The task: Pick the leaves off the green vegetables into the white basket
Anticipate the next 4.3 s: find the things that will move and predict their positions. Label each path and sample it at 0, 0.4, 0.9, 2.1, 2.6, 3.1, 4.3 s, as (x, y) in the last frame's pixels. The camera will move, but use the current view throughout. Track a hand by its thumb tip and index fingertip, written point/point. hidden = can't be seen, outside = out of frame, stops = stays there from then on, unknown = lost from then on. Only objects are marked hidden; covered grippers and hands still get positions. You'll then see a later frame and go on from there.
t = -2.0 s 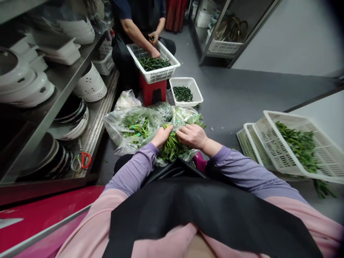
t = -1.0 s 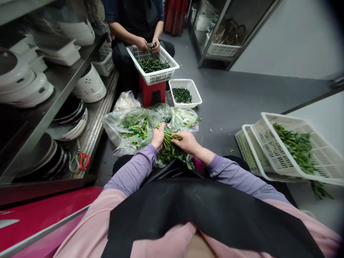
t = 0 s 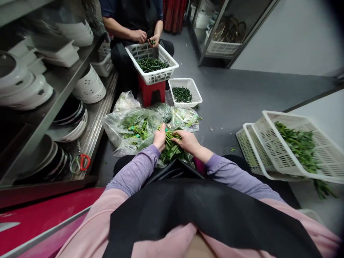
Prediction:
bunch of leafy greens with teal band: (171, 143) (171, 142) (170, 141) (179, 135) (175, 138) (176, 144) (174, 141)
left hand: (164, 123)/(167, 130) (165, 124)/(166, 132) (166, 124)/(166, 130) (171, 122)/(176, 123) (176, 125)/(175, 125) (178, 128)/(176, 129) (174, 125)/(173, 127)

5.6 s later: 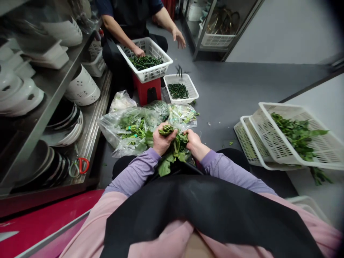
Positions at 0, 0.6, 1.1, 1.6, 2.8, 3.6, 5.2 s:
bunch of leafy greens with teal band: (173, 145) (171, 145) (170, 141) (169, 141) (166, 142) (170, 148) (171, 145)
left hand: (175, 128)/(170, 129) (173, 128)/(170, 130) (169, 124)/(167, 126) (168, 123)/(166, 126) (161, 121)/(164, 128) (165, 122)/(167, 128) (174, 129)/(170, 130)
right hand: (181, 129)/(182, 134) (175, 137)/(174, 137) (180, 128)/(178, 133) (168, 138)/(172, 135) (168, 143)/(165, 138) (169, 140)/(168, 135) (172, 134)/(175, 138)

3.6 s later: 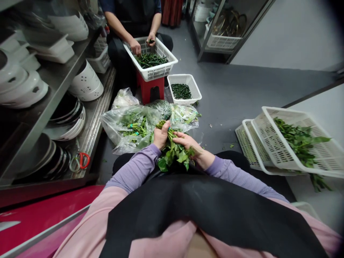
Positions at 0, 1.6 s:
left hand: (168, 121)/(170, 128) (177, 128)/(173, 129)
right hand: (172, 140)/(171, 135) (174, 133)/(177, 138)

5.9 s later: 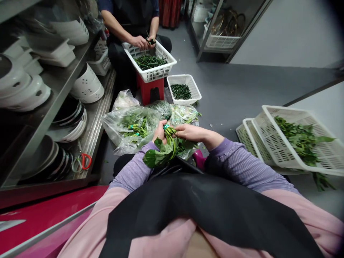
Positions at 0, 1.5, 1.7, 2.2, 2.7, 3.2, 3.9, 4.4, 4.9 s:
bunch of leafy greens with teal band: (168, 144) (170, 140) (170, 142) (176, 141) (182, 145) (190, 150) (181, 147) (178, 144) (182, 151)
right hand: (175, 135)/(174, 139) (176, 135)/(177, 138) (183, 125)/(180, 130) (177, 135)/(176, 134) (190, 141)/(188, 141) (201, 138)/(200, 142) (184, 140)/(185, 138) (181, 138)/(181, 137) (186, 144)/(187, 144)

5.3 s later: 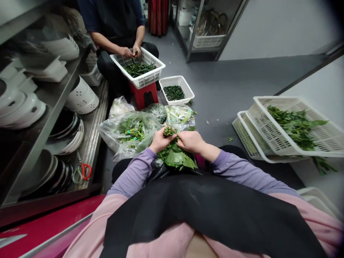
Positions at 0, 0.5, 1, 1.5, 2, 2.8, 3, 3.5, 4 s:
bunch of leafy greens with teal band: (175, 149) (170, 144) (178, 151) (177, 150) (187, 144) (179, 149) (179, 151) (178, 150) (174, 149)
left hand: (177, 137)/(174, 133) (171, 131)/(168, 129) (181, 136)/(176, 132) (182, 135)/(177, 133) (180, 133)/(175, 130) (175, 130)/(172, 129) (178, 133)/(174, 129) (176, 133)/(172, 130) (172, 129)/(171, 133)
right hand: (179, 141)/(180, 142) (203, 119)/(200, 122) (178, 143)/(177, 142) (181, 143)/(182, 144) (202, 133)/(195, 137) (175, 143)/(173, 143) (176, 144)/(174, 146) (176, 142)/(177, 147) (176, 141)/(178, 147)

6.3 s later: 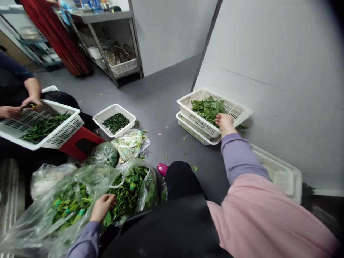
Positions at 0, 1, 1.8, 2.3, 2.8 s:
bunch of leafy greens with teal band: hidden (136, 190) (97, 241) (92, 239) (84, 242)
left hand: (115, 196)/(116, 199) (132, 190)/(133, 189) (75, 225)/(90, 213) (78, 212)/(80, 213) (66, 220)/(65, 226)
right hand: (218, 116)/(212, 118) (151, 198)/(150, 195) (104, 231)/(105, 221) (81, 230)/(86, 207) (74, 256)/(79, 225)

